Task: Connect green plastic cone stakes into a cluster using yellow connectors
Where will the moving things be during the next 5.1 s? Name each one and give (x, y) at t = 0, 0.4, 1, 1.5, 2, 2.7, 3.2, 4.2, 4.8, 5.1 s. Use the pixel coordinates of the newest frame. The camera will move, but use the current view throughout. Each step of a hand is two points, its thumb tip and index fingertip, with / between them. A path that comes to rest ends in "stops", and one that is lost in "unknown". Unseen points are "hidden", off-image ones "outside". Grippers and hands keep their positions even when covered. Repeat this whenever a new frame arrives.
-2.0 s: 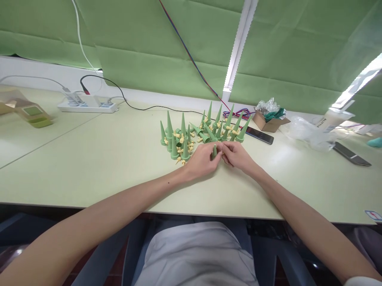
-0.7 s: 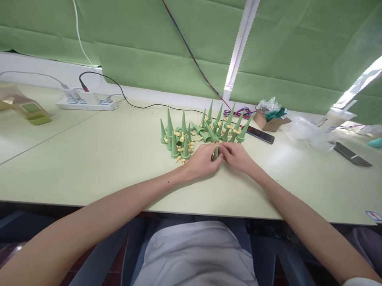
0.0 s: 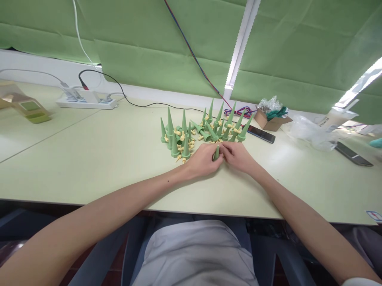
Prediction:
left hand: (220, 157)/(218, 160) (220, 158)/(213, 161) (221, 159)/(214, 161) (221, 160)/(218, 162) (223, 158)/(226, 160) (221, 147)/(221, 152) (220, 147)/(220, 152) (220, 147)/(221, 152) (221, 148)/(220, 154) (219, 155)/(219, 159)
right hand: (222, 147)/(227, 156) (223, 149)/(227, 157) (225, 152)/(228, 158) (226, 153)/(228, 159) (223, 150)/(227, 157) (218, 141)/(222, 150) (218, 140)/(223, 152) (218, 140)/(221, 151) (218, 141)/(223, 152) (221, 148)/(225, 156)

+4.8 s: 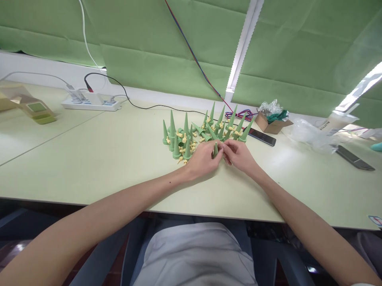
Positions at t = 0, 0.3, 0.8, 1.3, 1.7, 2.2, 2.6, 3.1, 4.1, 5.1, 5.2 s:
green plastic cone stake: (215, 150) (219, 155) (222, 156) (221, 156) (221, 156) (222, 156) (223, 156) (224, 157) (224, 157) (218, 150) (218, 150)
left hand: (222, 150)/(222, 156) (221, 157)/(220, 161) (221, 160)/(220, 163) (220, 160)/(221, 164) (220, 160)/(219, 164) (220, 161)/(219, 163) (221, 161)/(220, 164) (223, 161)/(224, 165) (223, 161)/(222, 165) (224, 150)/(223, 155) (223, 150)/(224, 155)
right hand: (219, 143)/(224, 154) (223, 150)/(227, 159) (227, 156)/(228, 161) (226, 155)/(227, 161) (226, 155)/(226, 160) (226, 155)/(226, 159) (228, 156)/(227, 160) (230, 159)/(230, 162) (229, 157)/(227, 160) (220, 143)/(225, 153) (220, 143)/(225, 154)

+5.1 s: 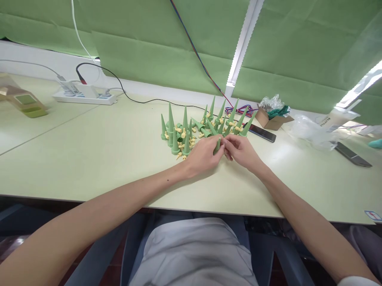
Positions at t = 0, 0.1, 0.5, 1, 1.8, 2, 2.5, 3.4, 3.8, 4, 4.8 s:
green plastic cone stake: (218, 146) (218, 146) (218, 147) (221, 151) (222, 152) (222, 152) (223, 152) (222, 151) (221, 150) (221, 150) (223, 153)
left hand: (223, 146)/(222, 151) (223, 146)/(223, 151) (224, 147)/(221, 154) (219, 155)/(221, 158) (220, 155)/(223, 158) (220, 155)/(223, 158) (222, 157)/(222, 159) (221, 155)/(223, 159) (222, 152)/(224, 156) (223, 152)/(224, 156) (222, 157)/(222, 161)
right hand: (220, 138)/(225, 149) (220, 139)/(225, 150) (219, 140)/(225, 151) (225, 150)/(226, 156) (226, 151)/(226, 156) (226, 152)/(227, 157) (228, 155)/(228, 160) (225, 150)/(225, 156) (224, 145)/(225, 154) (223, 144)/(225, 153) (229, 153)/(227, 158)

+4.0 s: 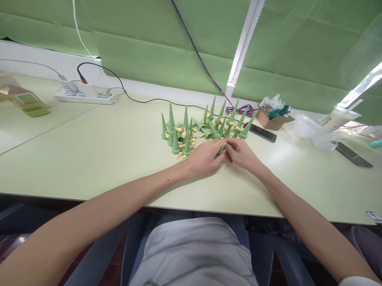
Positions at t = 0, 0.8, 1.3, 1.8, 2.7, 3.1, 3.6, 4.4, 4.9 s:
green plastic cone stake: (221, 149) (223, 153) (223, 151) (216, 143) (216, 144) (217, 145) (219, 148) (223, 149) (217, 145)
left hand: (223, 151)/(224, 156) (223, 157)/(222, 160) (225, 153)/(225, 158) (225, 143)/(223, 149) (226, 141)/(222, 147) (225, 145)/(222, 151) (223, 151)/(218, 156) (227, 151)/(223, 157) (227, 140)/(223, 147)
right hand: (224, 144)/(225, 153) (229, 153)/(227, 158) (226, 147)/(228, 153) (221, 138)/(224, 147) (221, 136)/(228, 150) (221, 137)/(228, 151) (221, 144)/(227, 155) (222, 139)/(231, 152) (224, 136)/(232, 151)

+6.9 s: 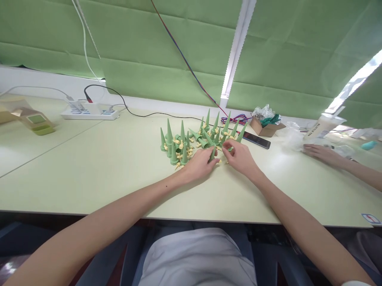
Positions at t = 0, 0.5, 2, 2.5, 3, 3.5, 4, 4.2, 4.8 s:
small yellow connector: hidden hidden (217, 159) (217, 159) (217, 159) (219, 156) (220, 148) stops
left hand: (218, 159)/(216, 159) (220, 157)/(214, 155) (227, 180)/(217, 184) (228, 179)/(216, 183) (227, 178)/(215, 183) (226, 173)/(217, 179) (222, 163)/(223, 164) (219, 160)/(221, 160) (218, 157)/(215, 162)
right hand: (223, 149)/(223, 149) (224, 152)/(222, 150) (223, 157)/(211, 153) (221, 157)/(210, 154) (222, 158)/(213, 156) (220, 154)/(213, 150) (220, 147)/(221, 143) (220, 146)/(223, 143) (219, 146)/(223, 150)

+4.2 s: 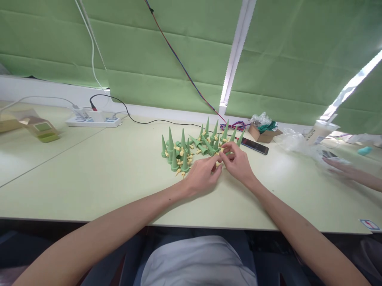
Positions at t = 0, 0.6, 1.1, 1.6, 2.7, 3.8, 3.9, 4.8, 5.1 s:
left hand: (219, 166)/(221, 166) (217, 164)/(215, 168) (218, 162)/(215, 167) (219, 163)/(215, 167) (216, 165)/(217, 167) (217, 168)/(217, 171) stops
right hand: (219, 153)/(222, 150) (218, 152)/(222, 156) (220, 153)/(224, 156) (221, 153)/(224, 156) (219, 155)/(221, 157) (221, 160)/(219, 163) (221, 161)/(219, 164) (224, 162)/(222, 166) (224, 163)/(223, 167)

